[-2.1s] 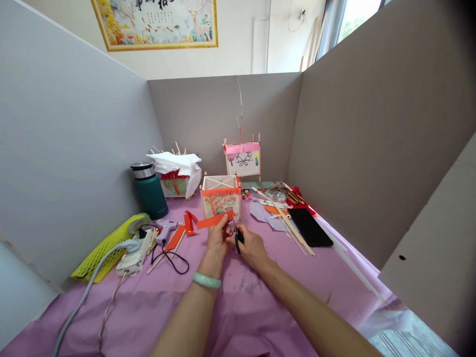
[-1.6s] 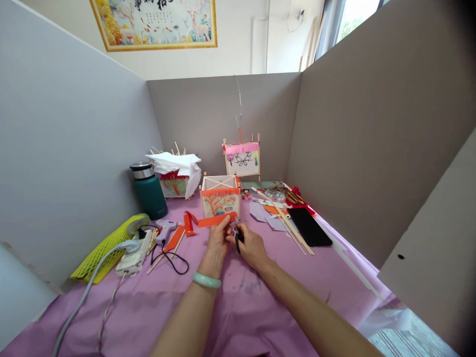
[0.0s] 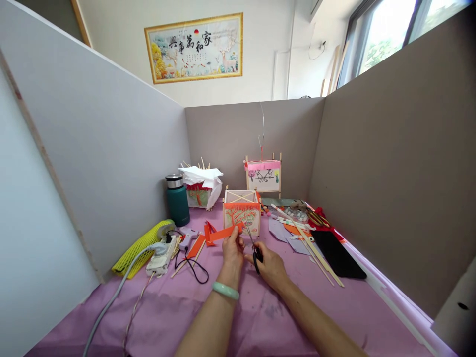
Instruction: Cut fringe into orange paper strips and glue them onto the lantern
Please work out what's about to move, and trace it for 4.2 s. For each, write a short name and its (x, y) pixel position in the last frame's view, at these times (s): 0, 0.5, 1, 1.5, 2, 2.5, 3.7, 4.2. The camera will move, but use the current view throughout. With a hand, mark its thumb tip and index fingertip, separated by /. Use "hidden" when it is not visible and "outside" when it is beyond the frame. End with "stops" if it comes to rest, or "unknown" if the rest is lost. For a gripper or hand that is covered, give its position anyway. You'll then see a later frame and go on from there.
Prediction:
left hand: (239, 226)/(238, 231) (242, 227)/(239, 232) (242, 226)/(238, 233) (241, 225)/(237, 231) (247, 227)/(243, 238) (244, 228)/(239, 238) (250, 231)/(244, 237) (249, 231)/(244, 236)

